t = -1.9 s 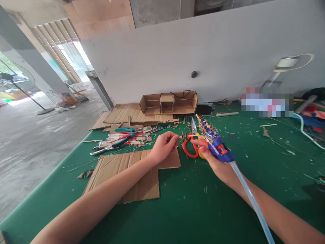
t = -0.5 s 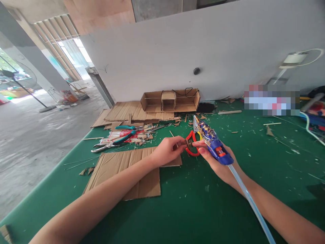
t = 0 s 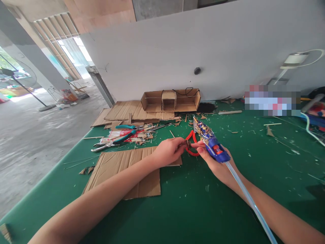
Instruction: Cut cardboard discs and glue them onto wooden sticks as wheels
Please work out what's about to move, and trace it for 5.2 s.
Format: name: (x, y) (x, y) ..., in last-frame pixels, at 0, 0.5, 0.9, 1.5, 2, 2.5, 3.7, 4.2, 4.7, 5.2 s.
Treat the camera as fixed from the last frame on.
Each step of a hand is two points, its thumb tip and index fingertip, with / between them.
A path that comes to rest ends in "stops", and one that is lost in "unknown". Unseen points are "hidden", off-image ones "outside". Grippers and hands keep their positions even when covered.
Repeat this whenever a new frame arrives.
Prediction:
blue hot glue gun: (211, 142) (211, 142) (212, 142) (210, 143) (209, 141) (212, 137) (201, 148) (201, 149) (200, 151) (200, 151)
wooden stick with cardboard discs: (188, 144) (188, 144) (189, 143) (188, 144) (179, 133) (181, 136) (179, 134) stops
left hand: (184, 146)/(186, 149) (183, 148)/(186, 150) (184, 146)/(187, 147) (184, 145)/(187, 148) (175, 137)/(176, 136) (176, 139)/(178, 141) (174, 136)/(175, 136) stops
right hand: (197, 149)/(196, 144) (197, 149)/(197, 145) (197, 149)/(197, 144) (197, 150)/(194, 145) (200, 147)/(200, 146) (201, 143)/(201, 143) (197, 154)/(200, 157) (197, 156)/(198, 157) (199, 158)/(197, 159) (199, 159)/(197, 159)

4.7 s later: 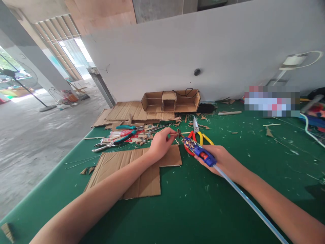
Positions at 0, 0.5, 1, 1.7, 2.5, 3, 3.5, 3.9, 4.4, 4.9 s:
blue hot glue gun: (200, 151) (199, 151) (200, 152) (199, 152) (200, 152) (201, 151) (217, 140) (230, 132) stops
wooden stick with cardboard discs: (179, 134) (179, 133) (179, 132) (179, 132) (178, 131) (178, 130) (173, 125) (180, 134) (180, 135) (182, 139)
left hand: (175, 135)/(176, 136) (176, 134)/(175, 136) (176, 134)/(176, 137) (175, 133)/(175, 137) (174, 131)/(174, 140) (173, 130)/(174, 138) (172, 126)/(173, 133) (179, 136)/(177, 142) (180, 135)/(177, 142) (179, 137)/(180, 145)

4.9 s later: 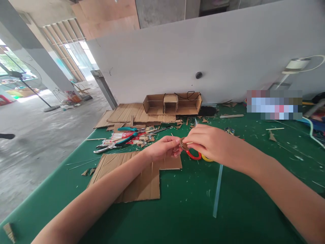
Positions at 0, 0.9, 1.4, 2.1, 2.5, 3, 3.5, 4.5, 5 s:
wooden stick with cardboard discs: (183, 143) (181, 139) (181, 142) (182, 138) stops
left hand: (181, 140)/(182, 149) (178, 135)/(183, 140) (179, 135)/(185, 142) (179, 137)/(184, 135) (179, 139)/(182, 133) (180, 140)/(182, 131) (176, 137)/(182, 132) (177, 141)/(181, 132) (177, 141)/(180, 131)
right hand: (191, 144)/(186, 150) (187, 140)/(183, 144) (187, 144)/(186, 147) (187, 139)/(187, 144) (188, 137)/(186, 143) (188, 137)/(187, 142) (188, 136)/(182, 141) (188, 140)/(187, 143) (187, 140)/(185, 142)

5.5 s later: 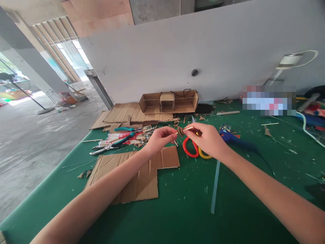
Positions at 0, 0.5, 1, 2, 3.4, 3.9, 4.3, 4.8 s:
blue hot glue gun: (229, 136) (229, 136) (211, 144) (204, 150) (203, 152) (205, 148) (203, 152) (202, 152)
right hand: (186, 132)/(184, 130) (239, 145)/(234, 140) (205, 149)/(207, 150) (199, 155)/(201, 156) (199, 157)/(204, 160) (200, 155)/(202, 155) (199, 158)/(203, 159) (199, 158)/(202, 160)

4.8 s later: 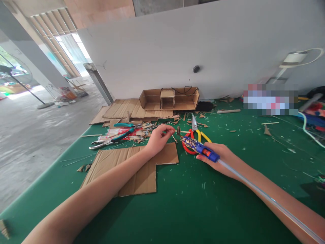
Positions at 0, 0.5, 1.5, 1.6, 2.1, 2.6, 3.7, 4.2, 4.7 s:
blue hot glue gun: (201, 148) (202, 147) (203, 149) (203, 148) (203, 147) (204, 149) (203, 153) (203, 154) (201, 157)
wooden stick with cardboard discs: (178, 131) (179, 132) (178, 132) (179, 134) (179, 135) (178, 137) (178, 137) (176, 140) (175, 140)
left hand: (173, 131)/(175, 132) (174, 132)/(175, 133) (174, 131)/(173, 134) (174, 131)/(174, 135) (175, 132)/(174, 136) (174, 131)/(173, 136) (174, 129)/(171, 140) (173, 128)/(169, 141) (173, 128)/(169, 142)

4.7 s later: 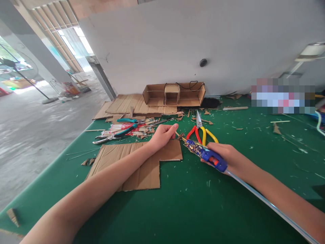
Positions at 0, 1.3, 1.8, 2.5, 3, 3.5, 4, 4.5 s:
blue hot glue gun: (207, 155) (209, 146) (208, 149) (209, 148) stops
wooden stick with cardboard discs: (180, 137) (183, 133) (183, 132) stops
left hand: (178, 124)/(173, 139) (181, 128)/(176, 137) (181, 128)/(175, 136) (181, 130)/(178, 134) (181, 131)/(178, 133) (180, 128)/(177, 133) (182, 130)/(179, 133) (182, 131)/(181, 133)
right hand: (206, 157)/(209, 159) (204, 151)/(208, 152) (204, 154)/(209, 155) stops

